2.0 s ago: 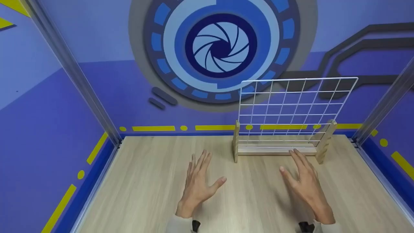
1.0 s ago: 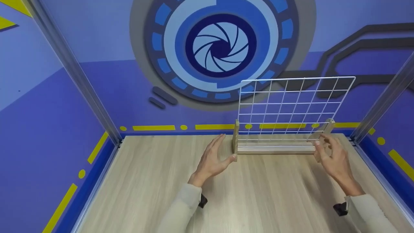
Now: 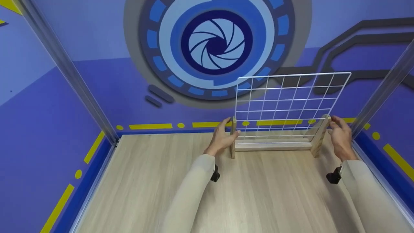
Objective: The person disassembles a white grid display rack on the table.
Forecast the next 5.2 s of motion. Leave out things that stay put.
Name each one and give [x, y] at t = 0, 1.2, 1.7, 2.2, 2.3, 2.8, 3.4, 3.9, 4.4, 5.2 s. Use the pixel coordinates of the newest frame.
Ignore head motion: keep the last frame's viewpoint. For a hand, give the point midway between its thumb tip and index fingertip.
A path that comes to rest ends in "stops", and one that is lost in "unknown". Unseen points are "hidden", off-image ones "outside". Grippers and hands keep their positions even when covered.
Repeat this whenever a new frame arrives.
white wire grid panel: [285, 109] [285, 109] [285, 110] [285, 112] [285, 112] [286, 114] [289, 119] [291, 123] [291, 125] [299, 127]
wooden rack stand: [274, 146] [275, 145] [274, 146] [274, 147] [275, 147] [275, 150] [277, 154] [277, 158] [277, 160] [281, 163]
left hand: [237, 127] [237, 121] [238, 121] [237, 121] [238, 121] [237, 122] [238, 121] [239, 122] [239, 121] [247, 117]
right hand: [334, 121] [329, 117] [329, 118] [332, 120] [333, 120] [335, 125] [340, 135] [343, 143] [344, 149] [348, 164]

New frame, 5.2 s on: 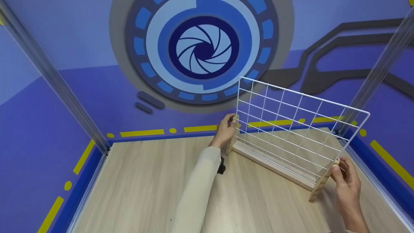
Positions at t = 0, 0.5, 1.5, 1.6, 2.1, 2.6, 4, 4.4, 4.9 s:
left hand: [238, 120] [239, 121] [254, 129] [258, 129] [274, 133] [282, 133] [300, 139] stops

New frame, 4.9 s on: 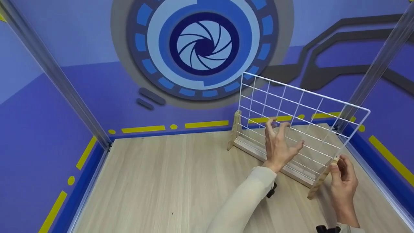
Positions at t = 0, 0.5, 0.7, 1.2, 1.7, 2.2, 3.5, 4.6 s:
white wire grid panel: [289, 125] [289, 124] [290, 123] [293, 117] [294, 111] [297, 104] [302, 90] [308, 80]
left hand: [299, 135] [298, 135] [299, 134] [302, 128] [303, 123] [305, 118] [311, 106] [318, 102]

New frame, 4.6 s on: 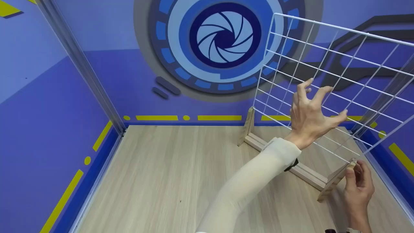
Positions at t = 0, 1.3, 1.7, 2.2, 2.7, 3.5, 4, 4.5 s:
white wire grid panel: [331, 80] [314, 80] [306, 82] [289, 87] [272, 89] [256, 91] [246, 96] [230, 98]
left hand: [340, 103] [322, 101] [314, 101] [296, 100] [280, 102] [266, 105] [256, 108] [243, 110]

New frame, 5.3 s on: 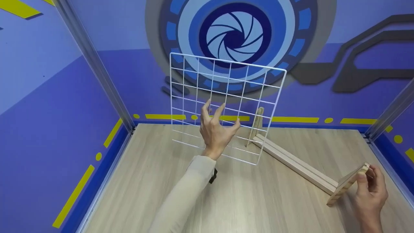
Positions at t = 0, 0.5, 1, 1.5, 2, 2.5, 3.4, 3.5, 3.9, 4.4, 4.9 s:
white wire grid panel: [222, 107] [209, 117] [201, 125] [197, 129] [194, 133] [190, 136] [188, 141] [187, 142] [186, 144] [188, 146] [189, 147]
left hand: [234, 114] [224, 118] [217, 124] [214, 126] [211, 129] [207, 133] [203, 137] [203, 138] [202, 140] stops

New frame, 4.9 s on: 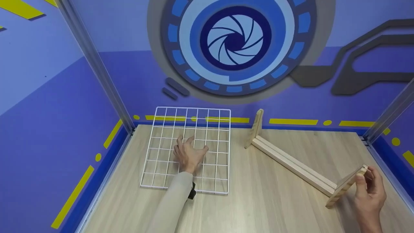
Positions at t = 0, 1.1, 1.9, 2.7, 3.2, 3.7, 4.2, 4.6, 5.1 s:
left hand: [203, 144] [204, 147] [204, 148] [204, 150] [204, 151] stops

